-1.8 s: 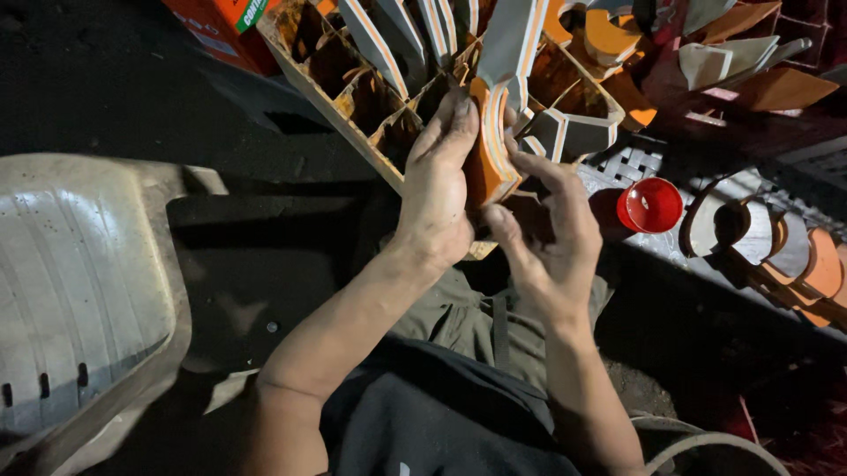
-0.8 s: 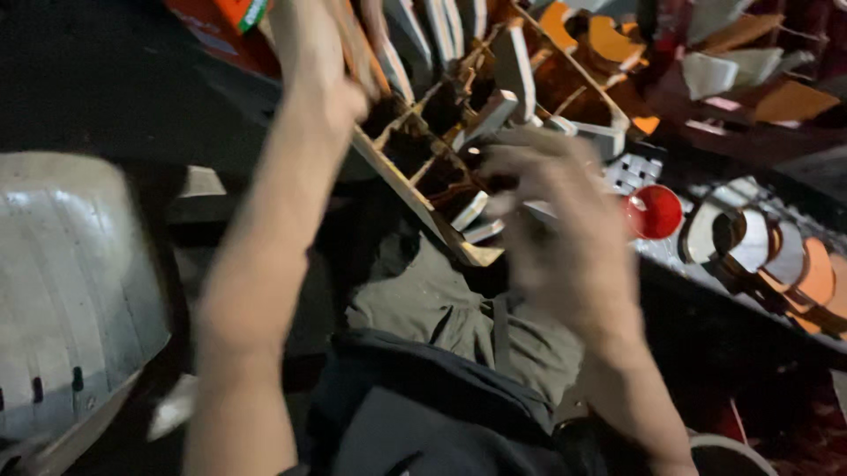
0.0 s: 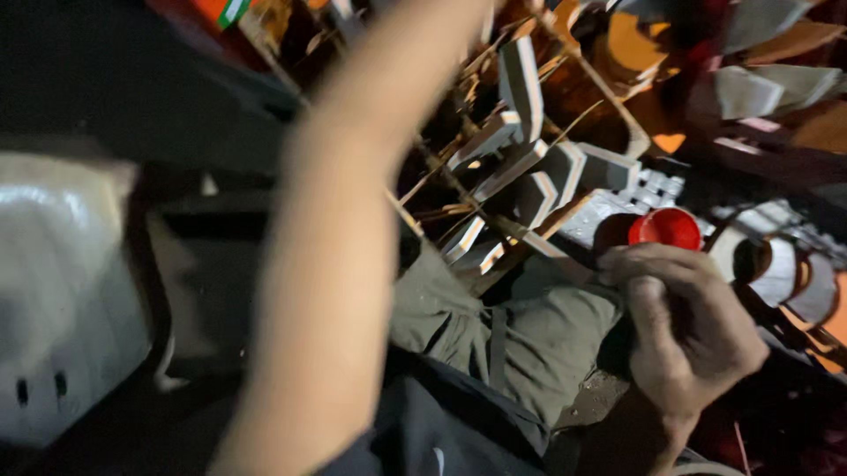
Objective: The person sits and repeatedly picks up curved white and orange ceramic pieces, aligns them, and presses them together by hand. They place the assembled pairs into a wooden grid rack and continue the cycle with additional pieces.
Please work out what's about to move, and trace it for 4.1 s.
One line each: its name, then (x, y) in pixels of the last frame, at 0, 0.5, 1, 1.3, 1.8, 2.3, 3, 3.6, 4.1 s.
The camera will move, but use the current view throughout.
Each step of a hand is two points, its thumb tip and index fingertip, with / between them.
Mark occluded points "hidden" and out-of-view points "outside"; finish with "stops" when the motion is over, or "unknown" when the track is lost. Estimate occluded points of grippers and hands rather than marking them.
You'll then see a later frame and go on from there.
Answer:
right hand: (643, 276)/(636, 272) (637, 247)/(628, 246) (627, 251)/(620, 246) (623, 250)/(616, 246) (618, 251)/(613, 246) (638, 256)/(626, 257) (622, 256)/(614, 253) (618, 259)/(612, 253) (503, 289)/(503, 204)

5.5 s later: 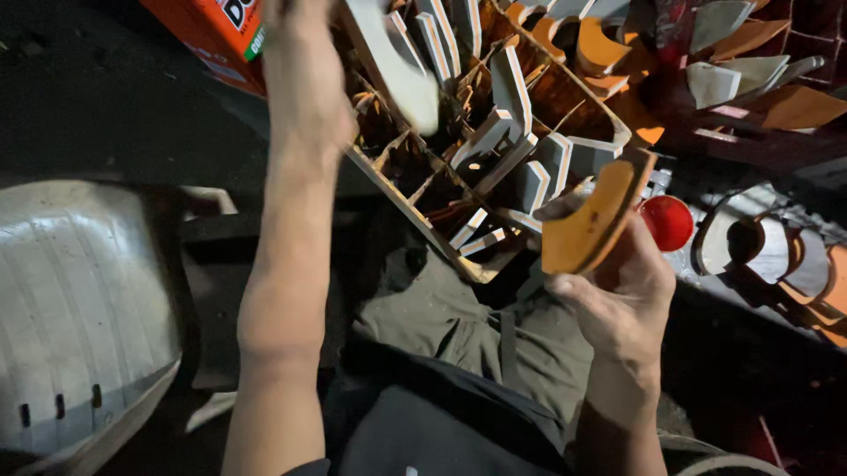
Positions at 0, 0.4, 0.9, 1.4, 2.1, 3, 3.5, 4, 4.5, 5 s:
grey laminated blade-shaped piece: hidden (470, 95) (513, 93) (522, 100) (571, 119) (557, 102) (557, 103) (529, 110) (529, 105) (545, 98)
curved orange handle piece: (614, 218) (517, 186) (502, 191) (524, 208) (609, 149) (586, 141) (566, 164) (622, 163) (543, 168) (548, 165)
curved orange handle piece: (589, 222) (508, 186) (490, 187) (500, 185) (543, 148) (564, 144) (547, 159) (509, 158) (511, 160) (524, 164)
right hand: (543, 277)/(584, 192) (479, 239)/(520, 170) (498, 244)/(521, 176) (510, 225)/(569, 157) (619, 216)/(607, 169) (594, 208)/(592, 164) (545, 241)/(579, 172) (586, 234)/(620, 177) (524, 245)/(557, 191) (542, 246)/(562, 182)

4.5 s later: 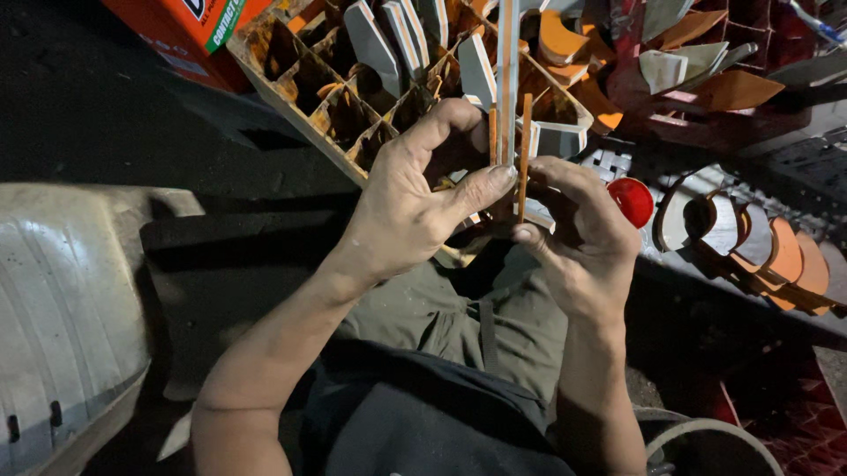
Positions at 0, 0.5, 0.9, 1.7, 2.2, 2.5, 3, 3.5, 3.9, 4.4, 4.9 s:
grey laminated blade-shaped piece: (508, 93) (523, 87) (501, 66) (499, 81) (484, 96) (474, 100) (499, 98) (484, 73) (500, 70) (492, 71) (525, 88)
curved orange handle piece: (524, 156) (529, 152) (511, 135) (506, 159) (503, 175) (501, 183) (513, 184) (496, 155) (501, 163) (501, 178) (500, 193)
curved orange handle piece: (494, 148) (506, 152) (486, 150) (483, 168) (483, 172) (477, 175) (490, 173) (476, 161) (483, 164) (479, 166) (481, 187)
left hand: (510, 176)/(506, 154) (526, 190)/(509, 160) (459, 117)/(486, 96) (469, 123)/(496, 108) (500, 147)/(499, 104) (493, 142)/(496, 109) (501, 142)/(513, 106) (485, 106)/(495, 64) (490, 102)/(511, 88) (477, 104)/(496, 79) (498, 141)/(491, 86)
right hand: (510, 234)/(539, 178) (527, 234)/(544, 170) (502, 213)/(541, 158) (485, 215)/(509, 169) (490, 207)/(515, 183) (487, 214)/(512, 188) (501, 213)/(525, 186) (475, 216)/(516, 166) (488, 208)/(513, 171) (480, 214)/(517, 156) (467, 243)/(530, 125)

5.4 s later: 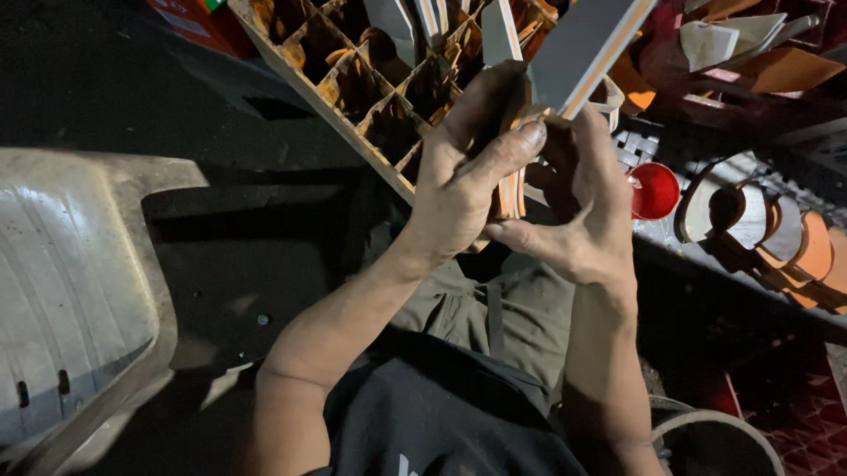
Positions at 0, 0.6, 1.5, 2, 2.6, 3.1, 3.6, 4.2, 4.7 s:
grey laminated blade-shaped piece: (572, 73) (561, 55) (619, 19) (638, 7) stops
curved orange handle piece: (502, 185) (520, 167) (631, 12) hidden hidden hidden hidden hidden hidden
curved orange handle piece: hidden hidden hidden hidden hidden hidden hidden (302, 0) (497, 224)
curved orange handle piece: hidden hidden hidden hidden hidden hidden hidden (294, 12) (484, 226)
left hand: (529, 137)/(527, 80) (523, 122)/(513, 64) unknown
right hand: (484, 233)/(542, 107) (492, 216)/(549, 114) (670, 1)/outside (643, 64)/(648, 52) (632, 92)/(638, 72) (664, 99)/(659, 82) (629, 102)/(628, 84) (607, 133)/(611, 107) (481, 281)/(483, 207)

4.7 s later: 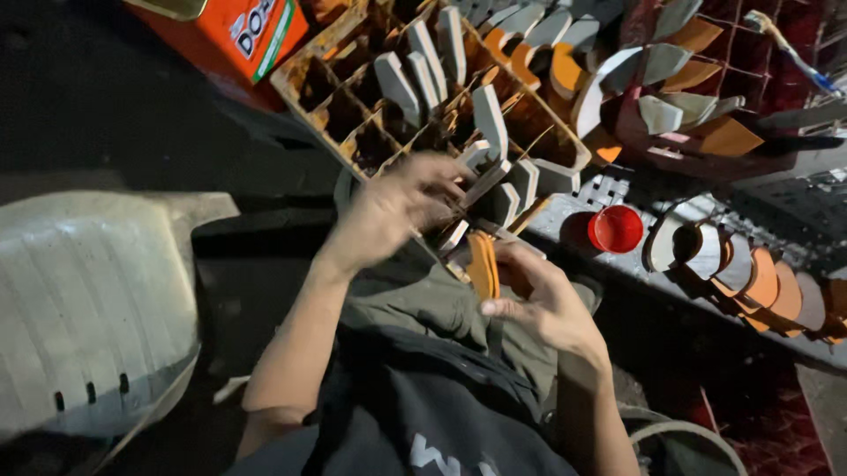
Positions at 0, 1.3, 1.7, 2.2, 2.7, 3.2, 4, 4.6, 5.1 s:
grey laminated blade-shaped piece: (397, 89) (552, 126) (573, 120) (639, 143) (629, 140) (621, 136) (622, 129) (616, 141) (595, 132)
curved orange handle piece: (490, 267) (556, 202) (572, 212) (672, 178) (654, 177) (643, 171) (639, 175) (608, 203) (570, 182)
curved orange handle piece: (479, 268) (546, 200) (563, 176) (566, 185) (612, 176) (615, 180) (620, 174) (593, 195) hidden
left hand: (440, 196)/(450, 186) (554, 106)/(543, 140) (576, 190)/(552, 179) (570, 151)/(577, 151) (653, 179)/(603, 157) (659, 177)/(613, 167) (649, 199)/(615, 173) (627, 178)/(611, 168) (568, 111)/(589, 149)
right hand: (477, 312)/(479, 252) (523, 242)/(560, 191) (546, 233)/(590, 183) (668, 225)/(631, 182) (650, 227)/(622, 192) (640, 220)/(622, 187) (619, 229)/(616, 194) (585, 237)/(607, 199) (563, 242)/(591, 206)

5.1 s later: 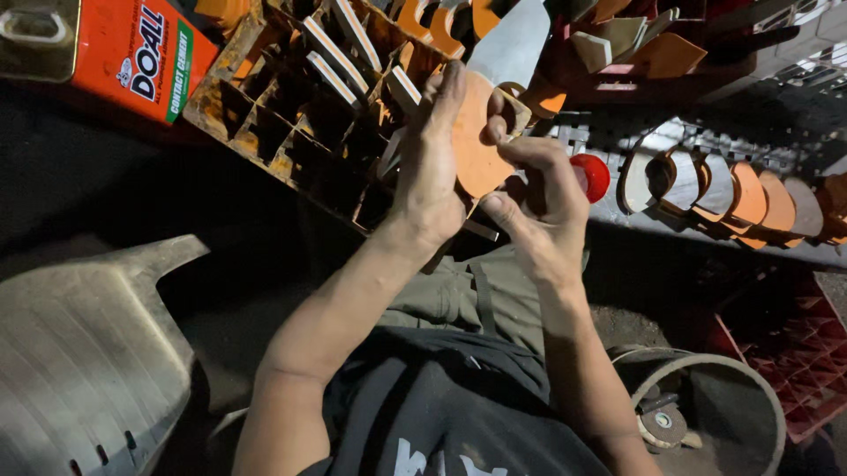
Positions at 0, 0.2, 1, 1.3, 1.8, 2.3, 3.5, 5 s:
grey laminated blade-shaped piece: (495, 77) (497, 77) (488, 61) (534, 76) (538, 98) (530, 99) (464, 107) (443, 87)
curved orange handle piece: (476, 136) (476, 139) (475, 136) hidden hidden hidden (494, 177) (463, 158)
curved orange handle piece: hidden hidden hidden (505, 132) (506, 155) (500, 156) (474, 183) (446, 162)
left hand: (448, 64)/(486, 98) (444, 76)/(480, 101) (433, 81)/(464, 99) (510, 163)/(498, 129) (531, 172)/(514, 129) (527, 179)/(512, 148) (460, 151)/(478, 111) (412, 99)/(458, 124)
right hand: (486, 200)/(509, 155) (478, 200)/(506, 158) (462, 214)/(510, 143) (486, 207)/(514, 146) (490, 215)/(517, 162) (480, 211)/(508, 159) (482, 206)/(507, 191) (462, 206)/(476, 185)

